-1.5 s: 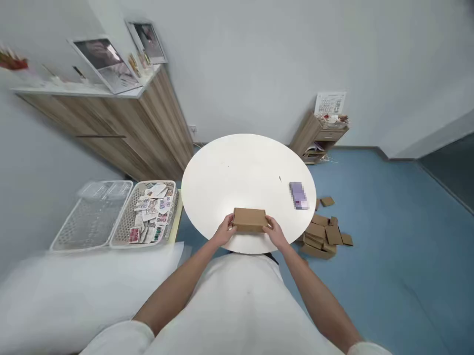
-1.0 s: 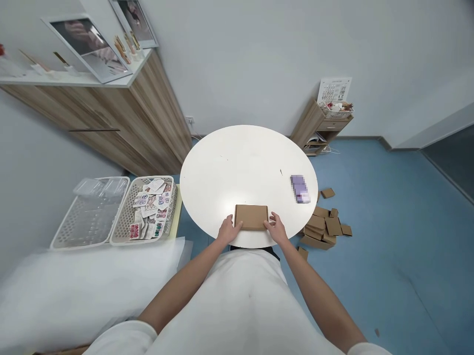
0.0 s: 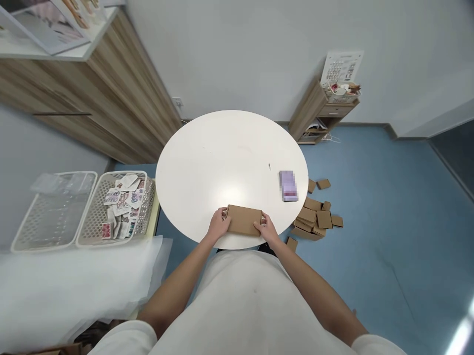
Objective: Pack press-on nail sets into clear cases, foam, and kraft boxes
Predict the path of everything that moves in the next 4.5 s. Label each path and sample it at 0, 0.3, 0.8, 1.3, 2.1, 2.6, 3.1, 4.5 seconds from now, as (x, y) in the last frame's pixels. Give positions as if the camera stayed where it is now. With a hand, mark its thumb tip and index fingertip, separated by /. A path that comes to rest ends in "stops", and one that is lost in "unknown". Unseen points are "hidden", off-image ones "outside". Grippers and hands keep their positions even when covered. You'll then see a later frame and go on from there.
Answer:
brown kraft box: (244, 220) (288, 222) (346, 229) (347, 222) hidden hidden hidden hidden
left hand: (229, 217)/(228, 208) (276, 218)/(275, 208) (335, 227)/(332, 218) (323, 229)/(317, 220) (253, 228)/(249, 223) (249, 223)/(245, 219) (213, 233)/(209, 227) (111, 228)/(112, 225)
right hand: (257, 222)/(260, 212) (303, 224)/(305, 217) (360, 238)/(361, 235) (353, 234)/(361, 232) (287, 192)/(289, 185) (283, 193)/(284, 187) (239, 210)/(236, 204) (126, 226)/(127, 219)

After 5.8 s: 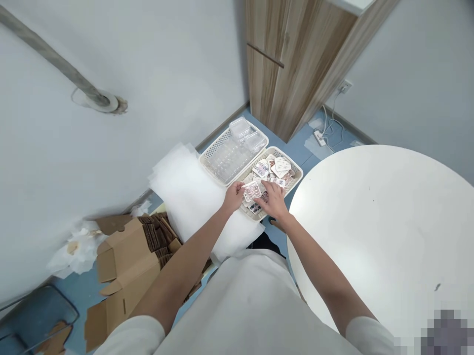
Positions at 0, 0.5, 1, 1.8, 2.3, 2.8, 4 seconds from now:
card of pink press-on nails: (252, 191) (256, 237) (294, 277) (370, 327) (383, 326) (389, 324) (369, 314)
left hand: (244, 189)/(245, 187) (252, 228)/(256, 217) (291, 276)/(290, 267) (382, 327)/(374, 319) (396, 325)/(378, 299) (388, 331)/(377, 318) (369, 314)/(361, 291)
right hand: (258, 198)/(261, 182) (265, 241)/(262, 234) (302, 293)/(299, 286) (395, 339)/(390, 333) (409, 340)/(398, 317) (409, 346)/(404, 335) (375, 338)/(383, 319)

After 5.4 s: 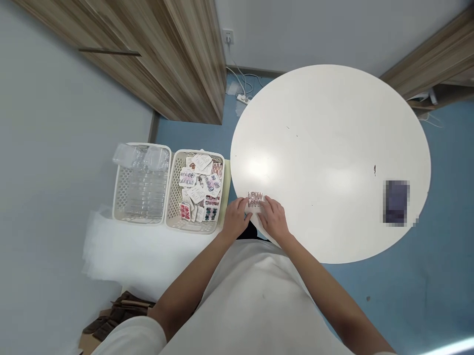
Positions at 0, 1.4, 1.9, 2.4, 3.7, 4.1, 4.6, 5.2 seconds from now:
card of pink press-on nails: (256, 200) (253, 189) stops
clear hinged plastic case: hidden hidden hidden hidden hidden (116, 159) (120, 159) (111, 168)
left hand: (250, 212)/(249, 198) (250, 205)/(249, 191) (252, 216)/(250, 201) (270, 256)/(265, 240) (145, 247)/(146, 234) (131, 188)/(129, 184) unknown
right hand: (261, 213)/(260, 201) (250, 210)/(253, 193) (257, 220)/(259, 200) (278, 262)/(266, 250) (175, 221)/(175, 210) (147, 166)/(144, 159) (137, 159)/(131, 151) (138, 170)/(131, 162)

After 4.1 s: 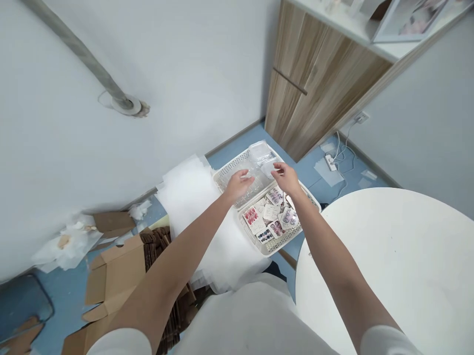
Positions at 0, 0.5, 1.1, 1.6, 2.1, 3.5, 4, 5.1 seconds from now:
clear hinged plastic case: (261, 153) (258, 152) (259, 159) (260, 240) (315, 343) outside outside outside
right hand: (273, 172)/(273, 166) (264, 159)/(264, 151) (265, 170)/(265, 161) (269, 252)/(269, 239) (332, 348)/(331, 323) outside outside outside

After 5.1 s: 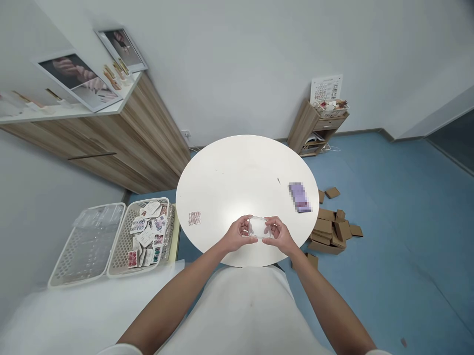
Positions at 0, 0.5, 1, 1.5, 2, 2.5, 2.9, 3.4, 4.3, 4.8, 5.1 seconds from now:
clear hinged plastic case: (257, 227) (258, 231) (256, 233) (251, 229) (250, 232) (252, 222) (252, 215) (251, 209) stops
left hand: (257, 240)/(255, 218) (250, 242)/(249, 221) (246, 250)/(246, 236) (244, 251)/(244, 239) (245, 249)/(242, 238) (246, 238)/(245, 229) (249, 230)/(245, 222) (249, 226)/(245, 218) (230, 233)/(230, 227) (189, 228)/(186, 216) (192, 229)/(190, 214)
right hand: (264, 242)/(267, 226) (262, 247)/(265, 230) (264, 224)/(262, 228) (263, 225)/(259, 227) (257, 251)/(260, 237) (257, 237)/(260, 225) (257, 231)/(259, 219) (257, 230)/(258, 215) (256, 228)/(259, 215) (204, 227)/(203, 215) (203, 226)/(202, 211)

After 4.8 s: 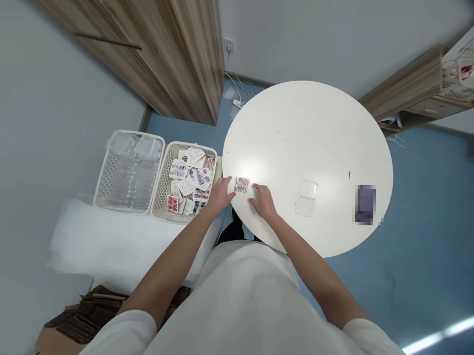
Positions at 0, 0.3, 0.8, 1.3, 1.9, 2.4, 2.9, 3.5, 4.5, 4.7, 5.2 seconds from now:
card of pink press-on nails: (241, 184) (243, 186) (243, 185) (251, 192) (300, 211) (304, 206) (304, 206) (305, 212) (315, 270) (310, 273) (313, 270)
clear hinged plastic case: (307, 198) (307, 198) (307, 198) (307, 198) (307, 198) (307, 198) (307, 198) (307, 203) (319, 259) (317, 259) (313, 267)
left hand: (235, 193)/(233, 178) (236, 193)/(236, 176) (236, 193)/(238, 178) (244, 200)/(246, 183) (292, 218)/(297, 202) (295, 214)/(300, 198) (296, 214)/(299, 196) (303, 214)/(294, 204) (309, 265)/(304, 249) (303, 266)/(301, 247) (303, 260)/(301, 246)
right hand: (252, 199)/(253, 185) (247, 194)/(250, 178) (247, 195)/(250, 178) (256, 203)/(260, 183) (302, 221)/(307, 205) (305, 216)/(308, 202) (306, 216)/(309, 201) (306, 223)/(312, 205) (340, 270)/(328, 244) (337, 276)/(330, 247) (356, 277)/(329, 257)

